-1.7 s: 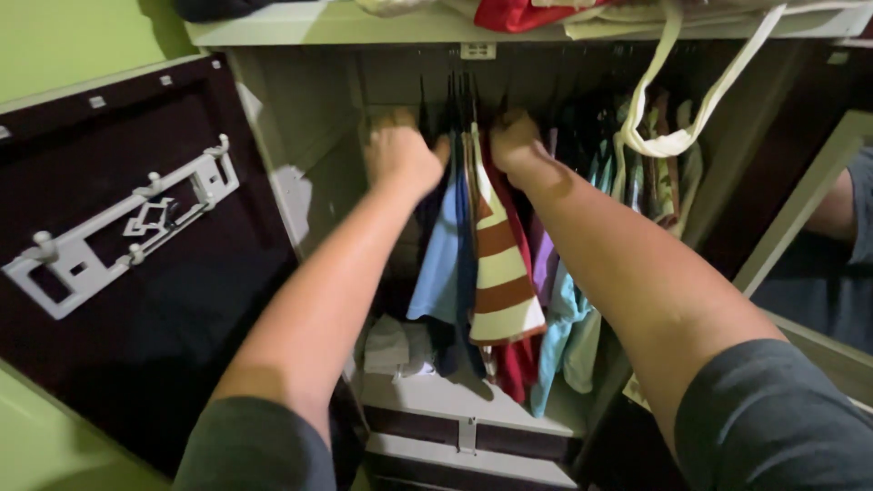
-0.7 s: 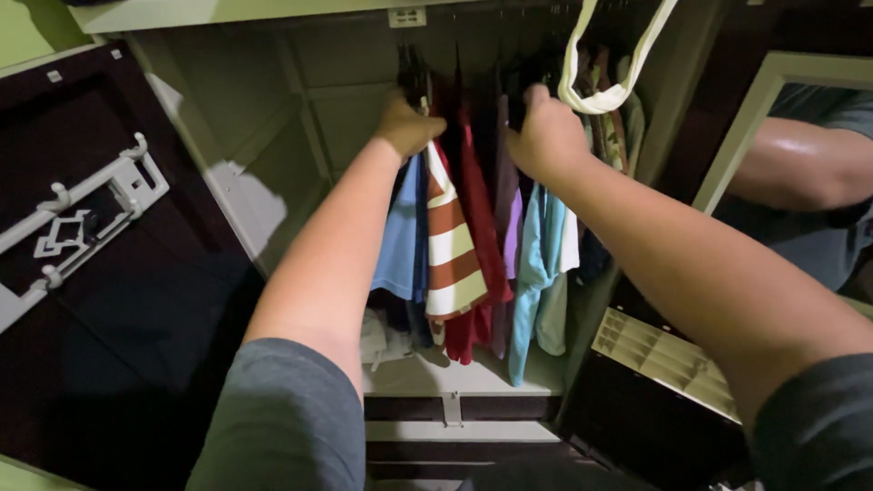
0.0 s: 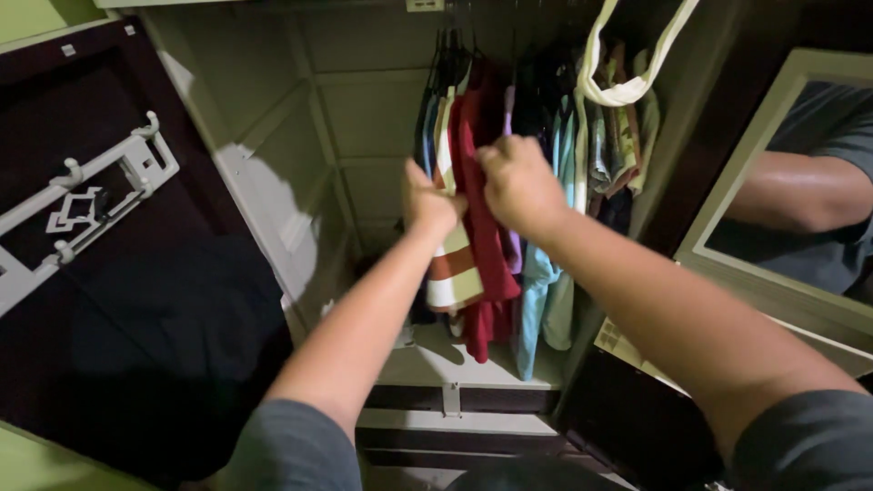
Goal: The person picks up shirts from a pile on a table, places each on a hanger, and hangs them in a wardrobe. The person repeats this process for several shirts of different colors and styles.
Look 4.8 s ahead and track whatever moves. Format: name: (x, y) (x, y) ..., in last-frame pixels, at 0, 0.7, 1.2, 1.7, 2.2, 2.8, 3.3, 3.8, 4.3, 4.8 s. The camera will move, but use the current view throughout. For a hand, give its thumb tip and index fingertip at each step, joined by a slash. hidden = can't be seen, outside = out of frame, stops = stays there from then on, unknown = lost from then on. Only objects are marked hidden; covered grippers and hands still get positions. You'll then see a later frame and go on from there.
bunch of striped and blue shirts on hangers: (447, 232) (410, 237) (410, 237) hidden hidden hidden hidden hidden hidden hidden
dark red shirt on a hanger: (484, 232) (445, 222) (445, 222) hidden hidden hidden hidden hidden hidden hidden
left hand: (462, 195)/(420, 163) (369, 367)/(372, 348) outside unknown
right hand: (500, 177)/(480, 153) (334, 352)/(307, 333) outside unknown

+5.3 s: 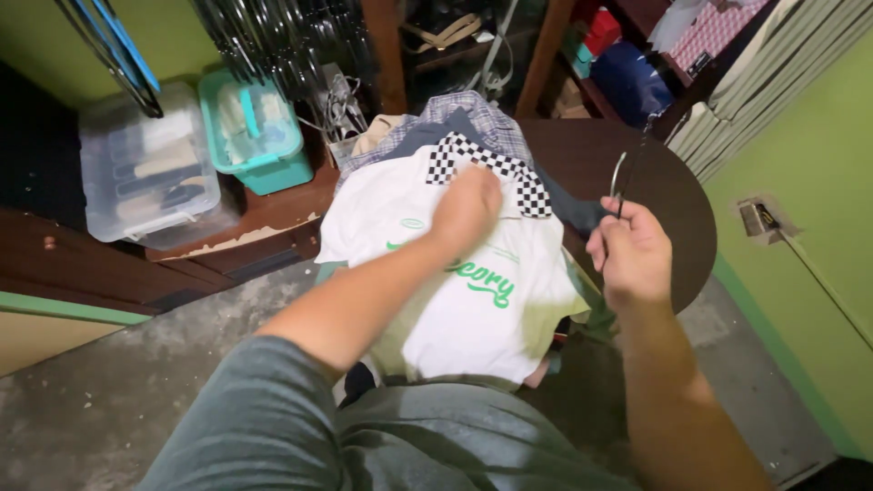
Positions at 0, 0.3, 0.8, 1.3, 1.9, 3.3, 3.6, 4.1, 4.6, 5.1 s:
white polo shirt with checkered collar: (450, 266) (461, 273) (459, 277) (459, 295) (466, 301) (308, 394) (300, 411) (259, 438) (183, 433) (394, 397)
black wire hanger: (621, 218) (623, 260) (524, 236) (495, 210) (487, 241) hidden (249, 421) (208, 424) (161, 390) (374, 259)
left hand: (498, 182)/(495, 181) (455, 162)/(437, 144) (458, 189)/(447, 186) (446, 202)/(445, 189) (393, 238)/(383, 233) (186, 373)/(172, 373) (139, 435)/(124, 437) (68, 418)/(63, 401) outside (203, 328)/(214, 321)
right hand: (606, 216)/(602, 202) (616, 256)/(605, 239) (529, 226)/(514, 218) (501, 214)/(491, 218) (518, 228)/(518, 222) (273, 392)/(283, 373) (289, 445)/(281, 422) (279, 424)/(293, 414) (380, 409)/(385, 397) (542, 379)/(528, 359)

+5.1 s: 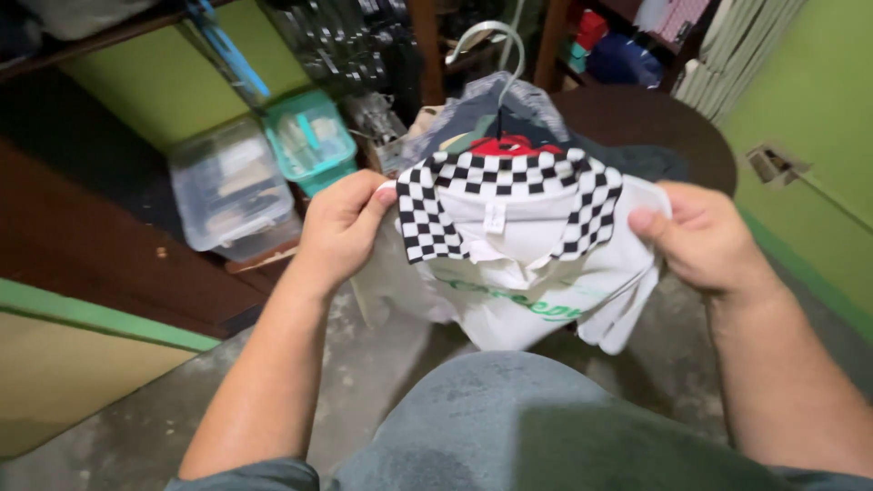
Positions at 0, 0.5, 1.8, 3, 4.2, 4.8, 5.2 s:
white polo shirt with checkered collar: (511, 280) (553, 254) (536, 251) (550, 249) (560, 246) (557, 251) (556, 255)
black wire hanger: (501, 143) (531, 156) (542, 147) stops
left hand: (394, 191)/(392, 196) (489, 181)/(480, 171) (560, 204)/(554, 206) (548, 208)/(545, 208) (543, 200)/(540, 201) (553, 198)/(544, 196) (529, 181)/(523, 179)
right hand: (641, 218)/(623, 214) (609, 195)/(609, 184) (536, 197)/(530, 190) (546, 201)/(538, 194) (549, 191)/(542, 186) (552, 191)/(541, 186) (589, 186)/(585, 176)

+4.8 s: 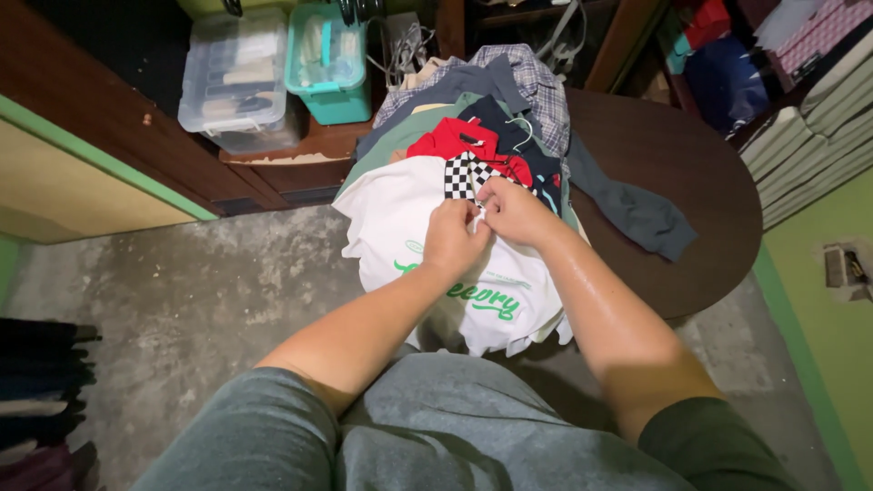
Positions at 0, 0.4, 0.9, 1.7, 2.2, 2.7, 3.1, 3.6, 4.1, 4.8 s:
white polo shirt with checkered collar: (464, 280) (467, 281) (476, 280) (478, 310) outside outside outside outside hidden hidden
black wire hanger: (513, 153) (513, 153) (507, 159) (541, 180) outside hidden hidden hidden hidden hidden
left hand: (480, 221)/(472, 216) (464, 192)/(459, 188) (493, 174)/(497, 163) (524, 212)/(511, 177) outside outside outside outside unknown
right hand: (490, 213)/(481, 202) (541, 220)/(545, 206) (556, 252)/(563, 240) outside outside outside outside outside unknown

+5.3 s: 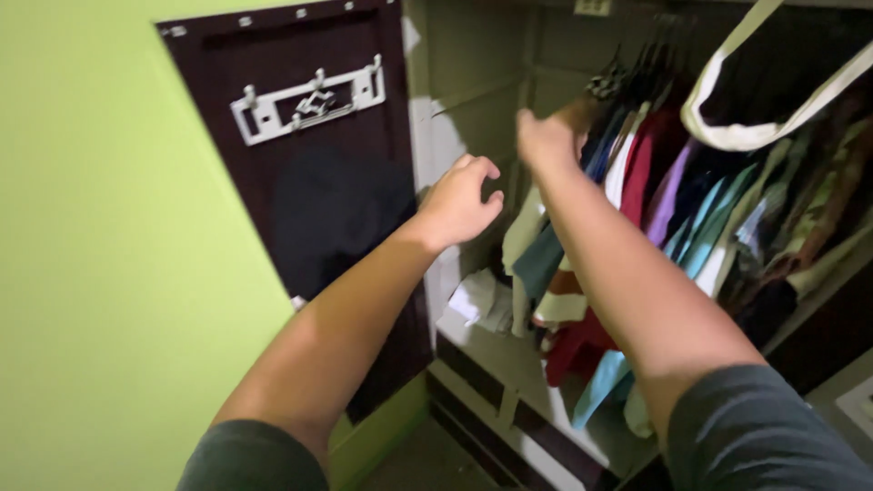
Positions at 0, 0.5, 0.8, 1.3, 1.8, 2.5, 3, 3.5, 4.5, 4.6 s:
left hand: (500, 195)/(494, 174) (327, 366)/(320, 352) outside outside unknown
right hand: (532, 119)/(585, 99) (404, 316)/(408, 262) (302, 435)/(286, 385) outside outside outside unknown

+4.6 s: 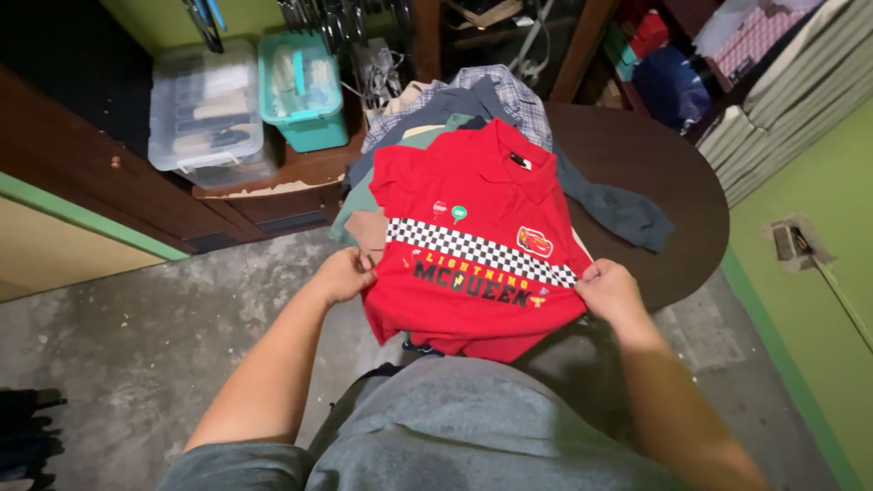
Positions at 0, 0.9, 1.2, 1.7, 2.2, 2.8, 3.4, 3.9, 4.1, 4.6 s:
red Lightning McQueen polo shirt: (475, 248) (488, 248) (468, 243) (451, 214) (451, 214) (451, 214) (451, 214) (488, 250) (487, 254) (500, 253)
black wire hanger: hidden hidden hidden outside outside outside (416, 117) (608, 235) (616, 229) (546, 170)
left hand: (376, 272)/(367, 270) (427, 187)/(426, 188) (404, 142)/(402, 142) outside outside (284, 3)/(278, 10) (411, 175)/(415, 161) (496, 140)/(472, 123) (483, 143)/(474, 132) (517, 163)/(506, 160)
right hand: (580, 280)/(587, 279) (418, 208)/(432, 193) (399, 190)/(409, 174) (333, 13)/(336, 4) (289, 26)/(292, 23) (315, 68)/(318, 66) (439, 123)/(438, 126) (624, 231)/(619, 222) (631, 219)/(621, 215) (536, 172)/(530, 172)

